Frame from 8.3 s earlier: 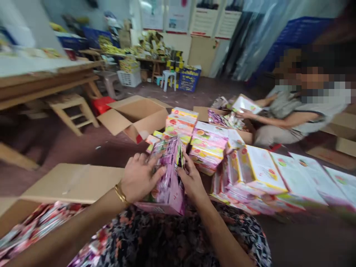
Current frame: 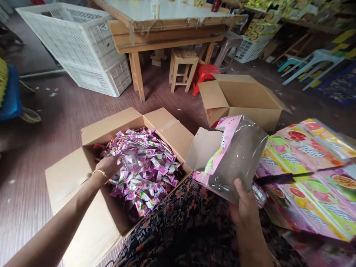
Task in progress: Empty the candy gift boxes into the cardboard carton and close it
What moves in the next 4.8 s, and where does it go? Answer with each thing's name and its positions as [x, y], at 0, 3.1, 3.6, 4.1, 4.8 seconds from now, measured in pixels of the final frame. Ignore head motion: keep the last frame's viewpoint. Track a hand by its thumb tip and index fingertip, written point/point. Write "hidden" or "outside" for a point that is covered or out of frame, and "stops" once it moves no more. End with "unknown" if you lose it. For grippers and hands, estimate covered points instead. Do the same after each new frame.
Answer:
pink and yellow candy gift box: hidden hidden hidden [226, 163] [213, 159]

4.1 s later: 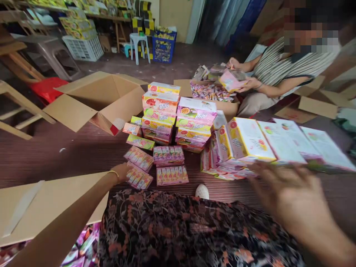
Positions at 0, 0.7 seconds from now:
left hand: [127, 178]/[133, 169] [141, 182]/[152, 179]
right hand: [255, 178]/[249, 166] [194, 182]/[190, 176]

